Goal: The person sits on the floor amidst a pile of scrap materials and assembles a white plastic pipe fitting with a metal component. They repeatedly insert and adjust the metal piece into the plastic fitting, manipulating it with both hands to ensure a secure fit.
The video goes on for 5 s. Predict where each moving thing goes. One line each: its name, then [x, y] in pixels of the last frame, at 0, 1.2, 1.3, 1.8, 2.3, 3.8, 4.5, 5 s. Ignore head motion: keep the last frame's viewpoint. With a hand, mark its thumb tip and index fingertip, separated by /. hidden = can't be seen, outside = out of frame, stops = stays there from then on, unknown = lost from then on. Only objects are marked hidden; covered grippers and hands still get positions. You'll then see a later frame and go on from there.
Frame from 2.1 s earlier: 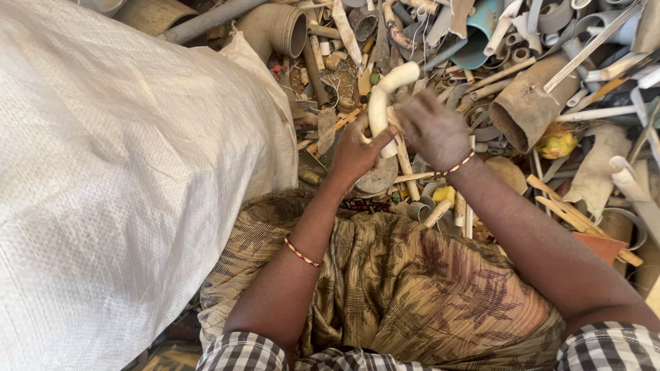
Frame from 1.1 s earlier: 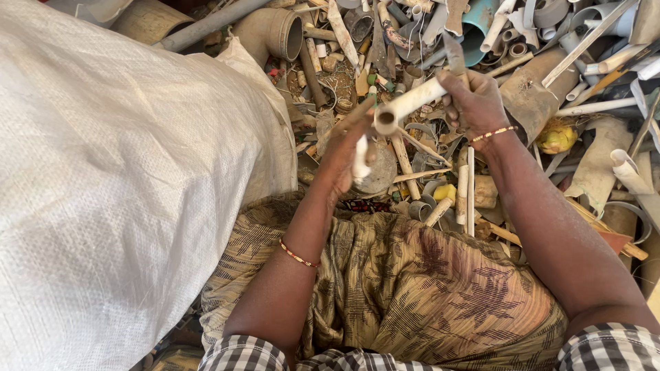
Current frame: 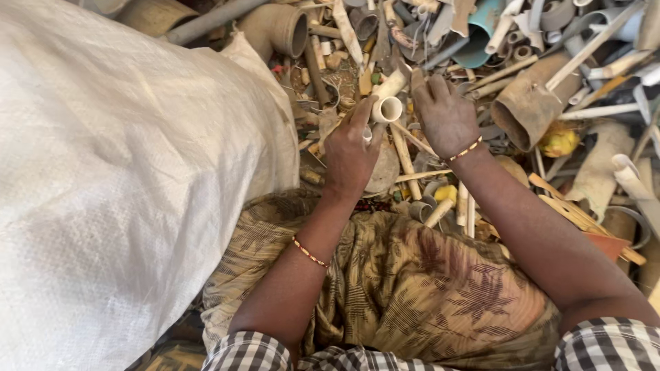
curved white pipe elbow: [385, 95] [383, 98] [384, 95] [389, 91] [388, 95] [375, 106] stops
small knife with wooden handle: [408, 74] [405, 93] [406, 92] [404, 94] [411, 80] [424, 76] [384, 113] [390, 111]
short white pipe fitting with gray metal end: [366, 135] hidden hidden [361, 134] [360, 132] [382, 157] [361, 172] [363, 172]
left hand: [380, 125]/[371, 99] [387, 126]/[387, 102] [384, 126]/[389, 103] [385, 117]/[369, 97] [382, 116]/[364, 95] [392, 137]/[373, 125] [384, 123]/[384, 125] [387, 126]/[383, 121]
right hand: [414, 108]/[409, 72] [424, 117]/[401, 89] [431, 137]/[406, 96] [410, 118]/[404, 93] [422, 121]/[421, 100] [429, 91]/[434, 84] [394, 127]/[390, 112] [404, 126]/[395, 110]

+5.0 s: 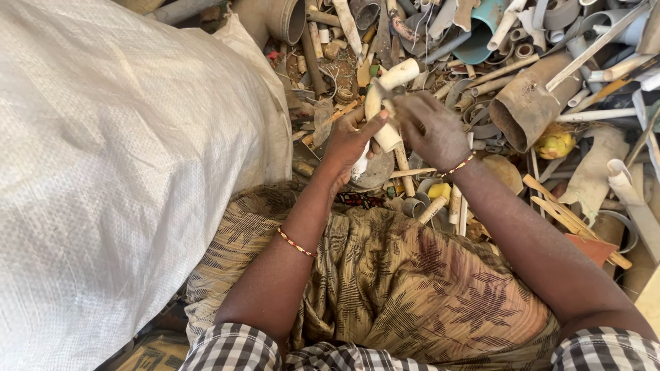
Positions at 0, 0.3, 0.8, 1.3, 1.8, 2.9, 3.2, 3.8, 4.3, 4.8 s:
curved white pipe elbow: [376, 94] [377, 92] [378, 92] [376, 93] [379, 86] [380, 87] [388, 84] [397, 85] [396, 73] [407, 94]
small knife with wooden handle: [391, 100] [398, 90] [411, 85] [402, 91] [421, 80] [426, 76] [425, 83] [418, 80] [393, 82] [469, 101]
left hand: [387, 115]/[383, 110] [385, 113]/[384, 116] [383, 112]/[385, 118] [383, 113]/[386, 122] [389, 118]/[374, 99] [387, 118]/[365, 96] [388, 122]/[369, 98] [372, 121]/[368, 93] [370, 103]/[367, 79] [403, 123]/[385, 94]
right hand: [405, 116]/[396, 98] [400, 110]/[403, 90] [412, 100]/[412, 83] [407, 105]/[401, 91] [417, 90]/[418, 80] [420, 88]/[425, 76] [422, 90]/[418, 78] [423, 90]/[415, 78] [411, 95]/[412, 86] [442, 114]/[445, 81]

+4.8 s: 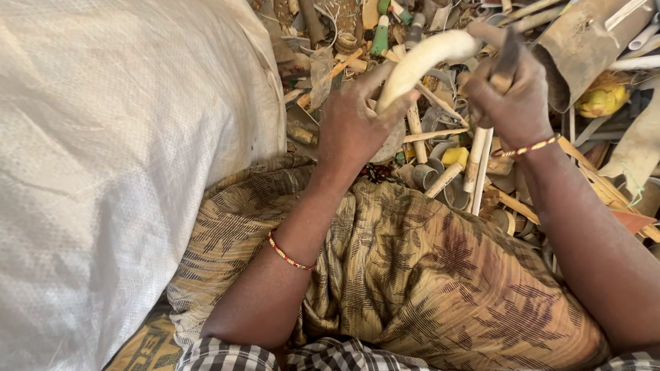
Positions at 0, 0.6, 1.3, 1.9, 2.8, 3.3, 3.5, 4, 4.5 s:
curved white pipe elbow: [423, 58] [427, 94] [444, 92] [473, 174] hidden hidden hidden hidden hidden
small knife with wooden handle: [506, 62] [487, 111] [482, 105] [544, 151] [644, 227] [438, 114] [412, 91] [373, 135] [383, 139]
short white pipe fitting with gray metal end: hidden hidden hidden hidden hidden [368, 136] [336, 122] [361, 56] [382, 66]
left hand: [418, 99]/[394, 60] [399, 120]/[393, 87] [356, 89]/[355, 73] [456, 182]/[448, 148] unknown
right hand: [468, 82]/[474, 36] [458, 112]/[468, 101] [462, 121]/[466, 128] [568, 200]/[563, 193] [611, 226]/[619, 232] [427, 130]/[428, 106] [416, 123]/[409, 94] [384, 141]/[374, 126] [391, 151]/[380, 121]

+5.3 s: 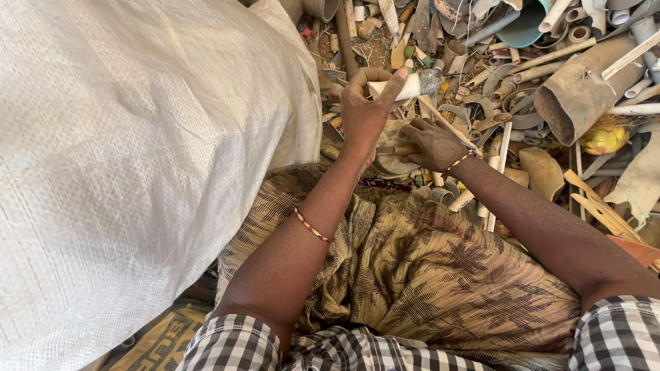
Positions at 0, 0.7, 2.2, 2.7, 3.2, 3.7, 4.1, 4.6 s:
short white pipe fitting with gray metal end: [406, 87] [403, 87] [471, 120] [473, 122] [474, 125] [476, 133] [478, 138] [481, 123]
left hand: [401, 78]/[393, 81] [396, 76]/[392, 82] [450, 123]/[449, 109] [449, 123]/[444, 114] [448, 119]/[444, 114] [450, 125]/[448, 111] [454, 135]/[447, 126] [456, 135]/[448, 125]
right hand: [404, 165]/[403, 138] [410, 159]/[407, 116] [458, 137]/[467, 101] [459, 138]/[469, 106] [458, 141]/[463, 110] [471, 128]/[457, 114] [478, 129]/[465, 120] [470, 135]/[471, 112]

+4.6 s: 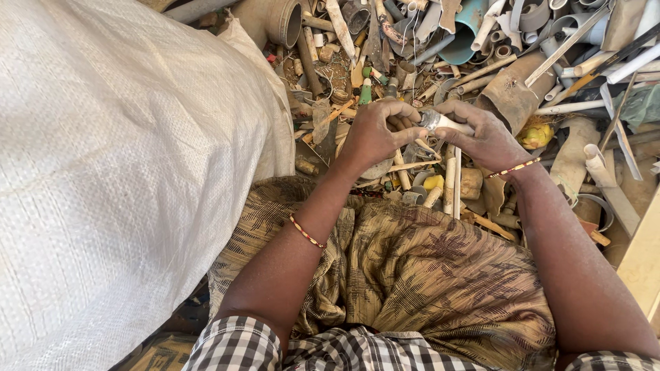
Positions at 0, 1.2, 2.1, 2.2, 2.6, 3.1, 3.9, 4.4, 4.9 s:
short white pipe fitting with gray metal end: [444, 124] [441, 117] [441, 111] [441, 110] [441, 112] [445, 107] [438, 109] [455, 108] [446, 113]
left hand: [424, 135]/[416, 127] [417, 124]/[411, 116] [422, 123]/[414, 111] [421, 120]/[415, 109] [418, 119]/[414, 112] [418, 121]/[409, 101] [412, 122]/[409, 111] [420, 126]/[422, 124] [421, 132]/[421, 121]
right hand: [437, 134]/[435, 115] [425, 131]/[433, 104] [438, 119]/[442, 99] [441, 118]/[443, 99] [441, 119]/[444, 99] [432, 116]/[443, 100] [426, 126]/[438, 108] [453, 115]/[451, 106] [436, 128]/[445, 106]

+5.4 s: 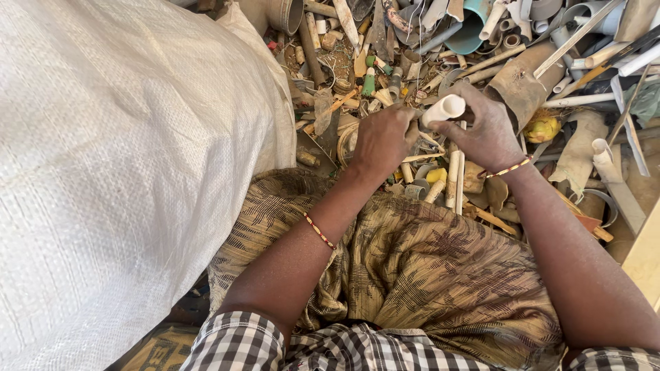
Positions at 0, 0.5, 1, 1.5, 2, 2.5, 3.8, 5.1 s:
short white pipe fitting with gray metal end: [441, 111] [478, 96] [463, 100] [459, 110] [459, 109] [467, 105] [442, 104] [436, 132]
left hand: [416, 127]/[410, 121] [402, 97]/[400, 100] [449, 135]/[458, 121] [453, 139]/[456, 130] [451, 138]/[452, 128] [459, 132]/[457, 125] [412, 119]/[410, 114] [388, 98]/[396, 97]
right hand: [431, 127]/[445, 104] [466, 116]/[475, 101] [471, 101]/[459, 82] [460, 103]/[452, 86] [454, 102]/[448, 94] [472, 89]/[451, 95] [462, 118]/[437, 85] [437, 143]/[431, 121]

